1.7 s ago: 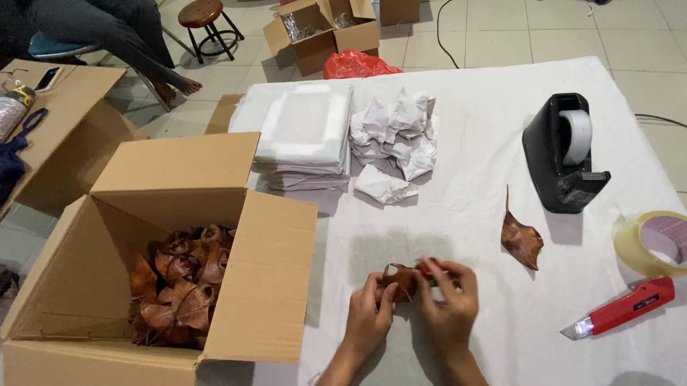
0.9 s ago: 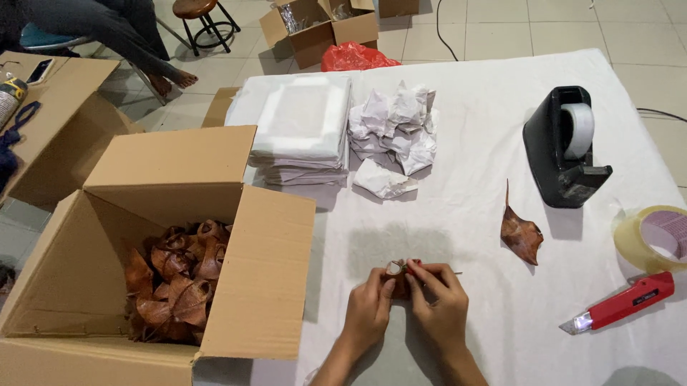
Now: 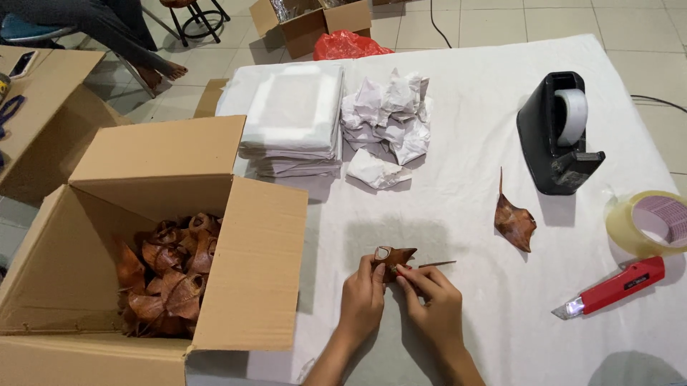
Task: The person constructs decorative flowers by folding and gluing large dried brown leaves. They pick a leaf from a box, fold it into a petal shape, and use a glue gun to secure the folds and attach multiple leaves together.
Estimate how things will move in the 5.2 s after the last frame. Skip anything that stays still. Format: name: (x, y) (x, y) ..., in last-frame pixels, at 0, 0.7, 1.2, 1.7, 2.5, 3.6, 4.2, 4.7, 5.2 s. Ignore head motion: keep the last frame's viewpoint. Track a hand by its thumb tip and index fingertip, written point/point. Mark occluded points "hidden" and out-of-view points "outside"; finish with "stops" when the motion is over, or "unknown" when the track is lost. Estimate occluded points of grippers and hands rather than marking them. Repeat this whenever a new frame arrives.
right hand: (401, 279)/(396, 266) (404, 269)/(402, 255) (409, 273)/(406, 259) (410, 273)/(407, 264) (411, 262)/(411, 258) (401, 251)/(398, 245) (405, 279)/(402, 269) (405, 255)/(403, 245) (407, 288)/(400, 279)

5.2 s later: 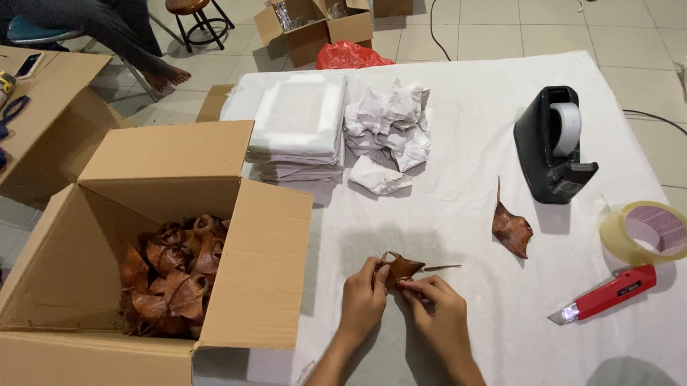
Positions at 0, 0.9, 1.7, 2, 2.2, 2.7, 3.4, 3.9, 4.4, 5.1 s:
brown leaf-shaped piece with curled prongs: (400, 269) (397, 282) (391, 274) (390, 274) (389, 274) (390, 277) (394, 279) (397, 285) (394, 280) (393, 290)
small red and green glue tube: (404, 281) (422, 270) (424, 271) (412, 274) (413, 277) (413, 282) (420, 271) (406, 269) (430, 283) (399, 268)
left hand: (385, 267)/(387, 274) (394, 276)/(382, 263) (390, 273)/(383, 256) (388, 272)/(381, 255) (385, 272)/(382, 256) (384, 273)/(385, 258) (389, 276)/(387, 261) (394, 281)/(389, 276) (392, 274)/(388, 274) (390, 274)/(396, 274)
right hand: (407, 292)/(400, 283) (409, 270)/(409, 269) (416, 273)/(416, 263) (414, 279)/(409, 265) (412, 281)/(408, 271) (407, 285)/(413, 277) (421, 279)/(414, 265) (406, 278)/(406, 268) (410, 273)/(418, 280) (404, 279)/(402, 270)

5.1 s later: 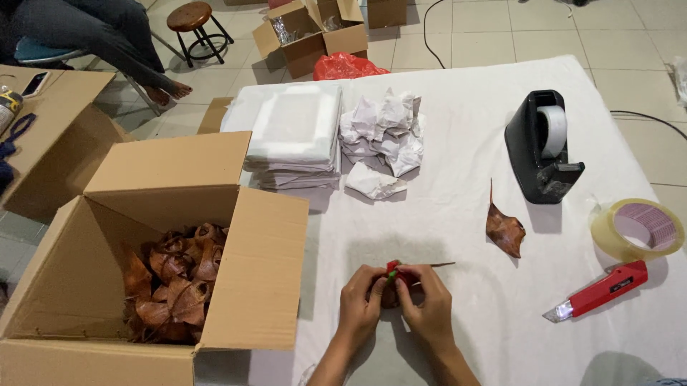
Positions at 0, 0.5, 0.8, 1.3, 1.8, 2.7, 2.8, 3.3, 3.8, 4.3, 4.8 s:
brown leaf-shaped piece with curled prongs: (389, 292) (387, 284) (382, 287) (395, 280) (391, 287) (407, 292) (408, 292) (407, 292) (409, 283) (408, 283) (393, 288)
small red and green glue tube: (394, 270) (410, 267) (392, 276) (421, 267) (396, 277) (401, 279) (401, 280) (390, 285) (378, 275) (389, 268) (369, 277)
left hand: (385, 276)/(391, 276) (393, 288)/(389, 274) (389, 289)/(388, 279) (384, 283)/(383, 281) (387, 293)/(394, 255) (388, 289)/(388, 281) (388, 292)/(387, 288) (383, 290)/(377, 304) (375, 287)/(373, 292) (382, 284)/(380, 253) (380, 281)/(367, 246)
right hand: (399, 280)/(397, 272) (416, 278)/(413, 253) (397, 280)/(389, 267) (427, 269)/(420, 267) (400, 286)/(390, 277) (420, 272)/(410, 273) (422, 272)/(412, 274) (432, 276)/(420, 276) (441, 277)/(432, 272) (432, 276)/(422, 272) (414, 288)/(403, 283)

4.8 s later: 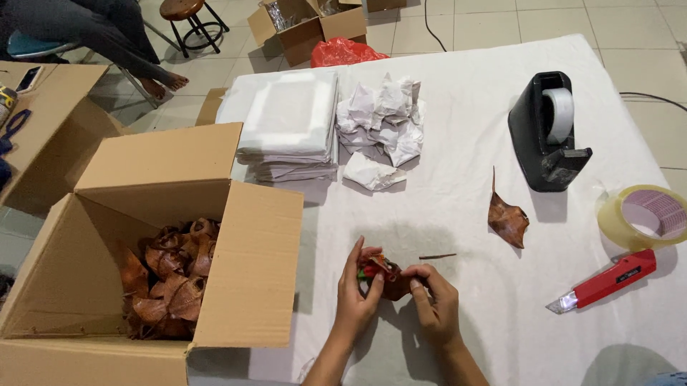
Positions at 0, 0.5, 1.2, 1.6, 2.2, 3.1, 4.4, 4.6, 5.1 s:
brown leaf-shaped piece with curled prongs: (393, 281) (385, 289) (387, 280) (386, 281) (382, 283) (395, 283) (405, 297) (419, 286) (412, 284)
small red and green glue tube: (368, 270) (362, 278) (363, 276) (360, 279) (358, 277) (359, 272) (383, 281) (399, 280) (395, 277)
left hand: (380, 274)/(366, 238) (373, 277)/(376, 268) (373, 276)/(379, 259) (376, 274)/(368, 259) (369, 272)/(359, 261) (364, 270)/(373, 271) (388, 279)/(393, 278) (396, 281)/(408, 253) (401, 284)/(406, 278)
right hand: (414, 281)/(403, 276) (404, 287)/(393, 286) (413, 280)/(402, 273) (407, 283)/(401, 273) (399, 288)/(394, 279) (423, 274)/(423, 266) (426, 271)/(425, 266) (437, 265)/(436, 257) (422, 271)/(413, 265)

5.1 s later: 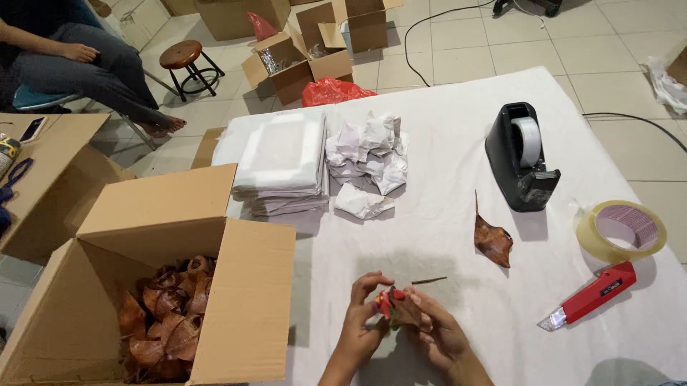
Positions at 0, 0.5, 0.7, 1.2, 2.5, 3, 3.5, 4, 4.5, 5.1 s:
brown leaf-shaped piece with curled prongs: (406, 311) (389, 294) (387, 285) (388, 282) (413, 289) (412, 289) (418, 289) (455, 241) stops
small red and green glue tube: (388, 305) (376, 314) (370, 299) (376, 310) (365, 294) (373, 296) (376, 288) (390, 300) (388, 294) (388, 286)
left hand: (393, 311)/(398, 304) (385, 300)/(381, 295) (379, 299)/(387, 278) (375, 293)/(380, 312) (357, 296)/(380, 295) (390, 305)/(393, 285) (389, 299)/(388, 318) (386, 300)/(390, 320) (382, 297)/(382, 283) (390, 302)/(390, 282)
right hand: (415, 297)/(406, 291) (418, 290)/(413, 283) (411, 293)/(407, 287) (409, 295)/(408, 293) (419, 286)/(410, 293) (410, 291)/(401, 284) (426, 285)/(423, 292) (465, 277)/(474, 260) (425, 295)/(430, 270) (401, 296)/(401, 294)

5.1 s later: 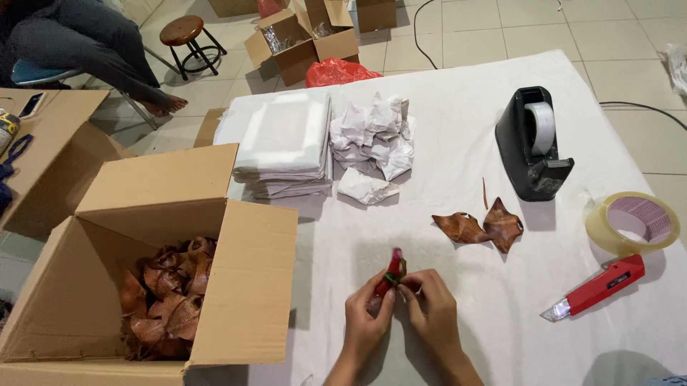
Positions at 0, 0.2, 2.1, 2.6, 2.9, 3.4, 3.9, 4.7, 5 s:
small red and green glue tube: (391, 274) (393, 274) (393, 297) (395, 299) (390, 298) (387, 288) (397, 297) stops
left hand: (392, 291)/(392, 271) (383, 289)/(389, 273) (380, 282)/(384, 306) (382, 284)/(386, 307) (378, 285)/(385, 302) (382, 298)/(385, 274) (393, 296)/(395, 296) (395, 301)/(401, 295) (393, 292)/(397, 296)

